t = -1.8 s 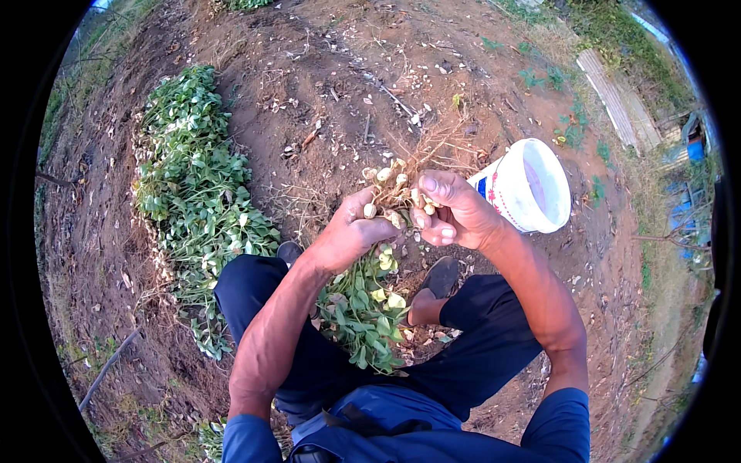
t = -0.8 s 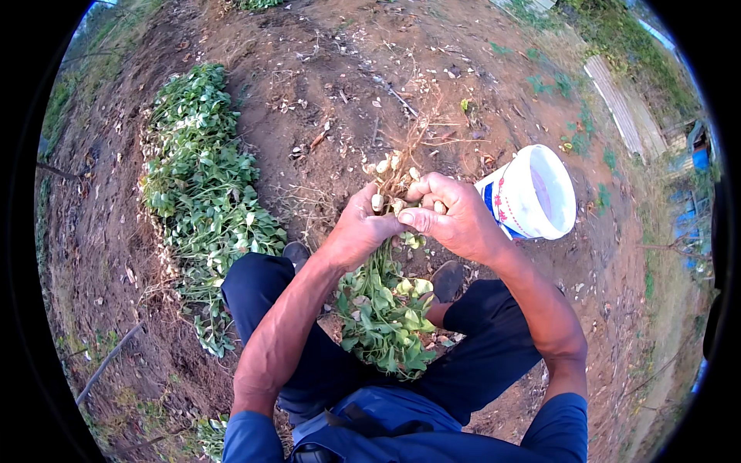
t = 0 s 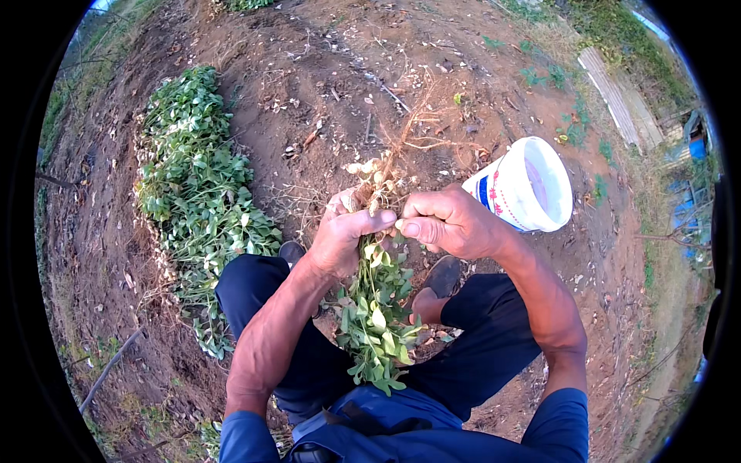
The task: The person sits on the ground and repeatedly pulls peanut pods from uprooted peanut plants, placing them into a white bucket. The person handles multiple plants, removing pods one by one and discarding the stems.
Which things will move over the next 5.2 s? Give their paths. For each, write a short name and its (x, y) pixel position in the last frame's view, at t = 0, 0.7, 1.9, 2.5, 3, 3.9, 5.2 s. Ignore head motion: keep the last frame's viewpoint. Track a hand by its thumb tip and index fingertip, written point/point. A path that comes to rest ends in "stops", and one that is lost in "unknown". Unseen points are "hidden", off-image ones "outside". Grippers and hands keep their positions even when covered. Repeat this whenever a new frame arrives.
leafy uprooted peanut plant: (375, 266) (372, 273) (375, 263) (370, 261) (313, 219) (370, 257) (377, 266)
left hand: (393, 216)/(396, 194) (361, 219)/(390, 228) (389, 222)/(399, 194) (387, 197)/(384, 181) (389, 203)/(369, 174) (396, 213)/(404, 202) (400, 229)/(405, 220)
right hand: (407, 228)/(416, 235) (438, 247)/(426, 266) (413, 198)/(393, 201) (438, 203)/(426, 207) (378, 224)/(385, 216) (423, 215)/(394, 218) (426, 208)/(417, 221)

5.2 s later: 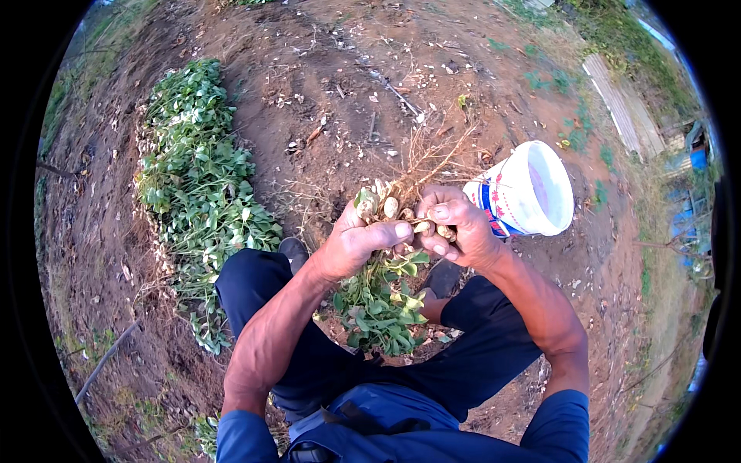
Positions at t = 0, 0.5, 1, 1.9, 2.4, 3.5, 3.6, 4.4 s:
leafy uprooted peanut plant: (382, 264) (373, 258) (309, 227) (365, 275) (335, 249) (374, 261) (376, 261) (402, 258)
left hand: (407, 228)/(411, 219) (403, 220)/(404, 213) (393, 231)/(389, 203) (403, 249)/(412, 239) (395, 224)/(389, 216) (389, 199)/(393, 193) (386, 200)/(390, 190) (391, 210)/(404, 193)
right hand: (433, 207)/(423, 220) (451, 209)/(444, 232) (396, 213)/(412, 231) (404, 244)/(417, 244) (433, 199)/(422, 232) (444, 227)/(450, 247) (469, 190)/(471, 213) (420, 189)/(414, 181)

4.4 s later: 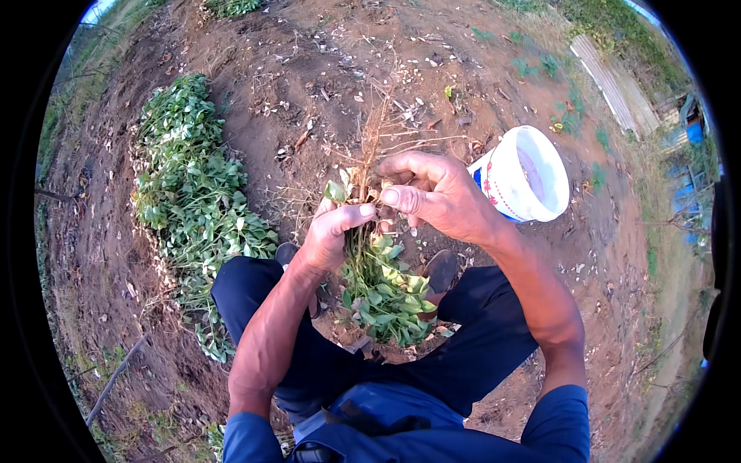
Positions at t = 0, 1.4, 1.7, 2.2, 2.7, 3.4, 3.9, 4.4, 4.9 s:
leafy uprooted peanut plant: (370, 257) (355, 284) (428, 273) (403, 267) (214, 239) (228, 440) stops
leafy uprooted peanut plant with many pods: hidden hidden hidden hidden hidden hidden hidden (205, 270) (215, 259)
left hand: (367, 209)/(381, 191) (330, 204)/(346, 235) (351, 220)/(368, 229) (351, 226)/(356, 215) (301, 209)/(292, 193) (265, 411)/(261, 407) (299, 423)/(290, 418) (197, 281)/(195, 276) (175, 261)/(177, 261)
right hand: (391, 186)/(388, 178) (373, 207)/(377, 203) (380, 221)/(384, 213) (478, 156)/(484, 154) (536, 163)/(545, 153) (489, 173)/(488, 167) (469, 191)/(468, 185) (478, 211)/(476, 206) (459, 218)/(454, 206)

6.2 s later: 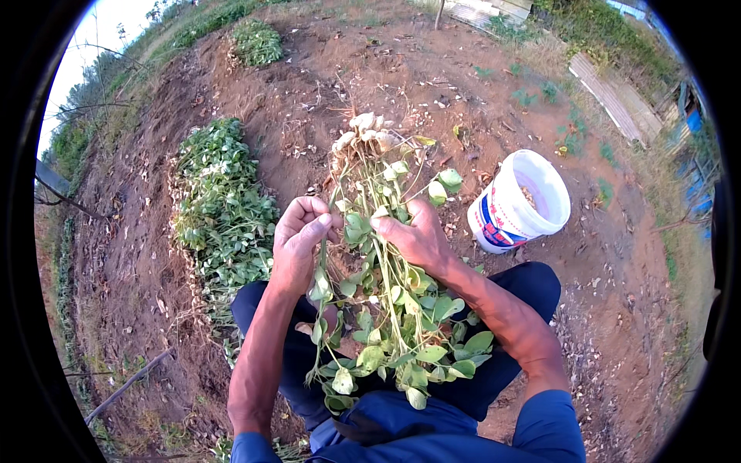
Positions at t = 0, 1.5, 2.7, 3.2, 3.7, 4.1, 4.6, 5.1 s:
leafy uprooted peanut plant with many pods: (388, 260) (355, 260) (373, 275) (372, 292) (385, 267) (388, 248) (392, 200) (405, 210)
left hand: (327, 215)/(325, 211) (354, 226)/(352, 207) (352, 202)/(355, 196) (333, 187)/(353, 199) (374, 181)/(390, 188) (390, 155)/(406, 167) (399, 142)/(407, 141) (414, 147)/(412, 139)
right hand: (377, 222)/(376, 214) (386, 277)/(392, 261) (371, 248)/(367, 247) (380, 285)/(361, 288) (425, 172)/(417, 185) (424, 135)/(411, 158) (409, 116)/(408, 134) (410, 128)/(407, 145)

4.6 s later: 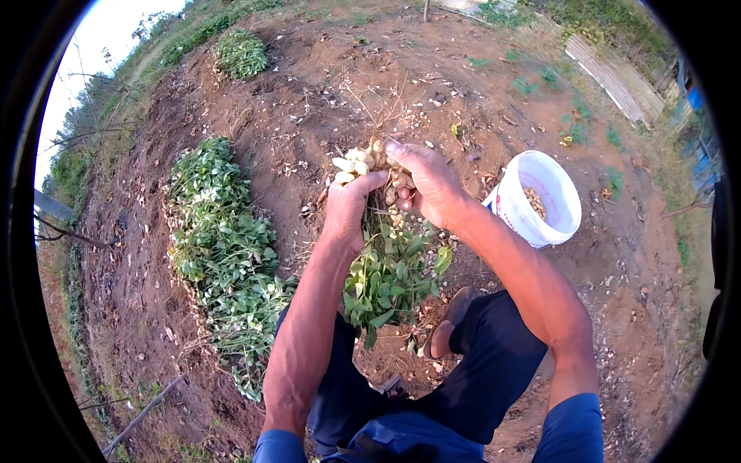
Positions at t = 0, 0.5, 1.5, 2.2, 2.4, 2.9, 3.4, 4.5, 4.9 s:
leafy uprooted peanut plant with many pods: (382, 237) (397, 248) (400, 257) (414, 257) (407, 258) (400, 259) (412, 271) (409, 264) (403, 264)
left hand: (384, 173)/(395, 168) (402, 178)/(399, 167) (406, 194)/(408, 189) (386, 196)/(418, 189) (377, 192)/(398, 162) (373, 194)/(394, 170) (406, 208)/(421, 205) (424, 193)/(425, 185) (416, 191)/(419, 183)
right hand: (394, 141)/(395, 161) (396, 154)/(395, 172) (406, 158)/(399, 170) (449, 147)/(446, 157) (519, 121)/(519, 129) (504, 153)/(507, 154) (404, 150)/(382, 163) (400, 159)/(405, 175) (401, 164)/(395, 173)

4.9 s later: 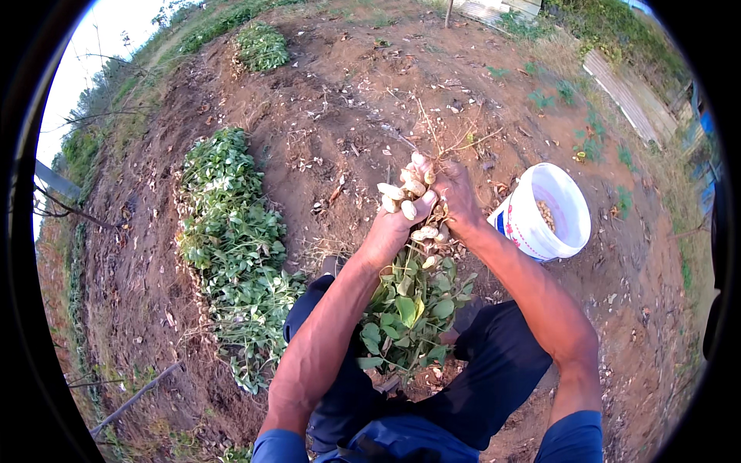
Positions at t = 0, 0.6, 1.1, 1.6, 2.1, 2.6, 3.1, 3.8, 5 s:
left hand: (433, 195)/(435, 187) (443, 198)/(443, 201) (453, 232)/(450, 222) (441, 193)/(437, 191) (437, 194)/(447, 198) (408, 200)/(426, 200) (406, 176)/(418, 183) (412, 194)/(421, 194) (405, 184)/(408, 188)
right hand: (420, 167)/(413, 176) (419, 171)/(424, 173) (454, 180)/(457, 171) (549, 178)/(563, 176) (446, 188)/(434, 184) (457, 164)/(447, 166) (548, 177)/(558, 173) (433, 200)/(435, 207) (429, 203)/(425, 227)

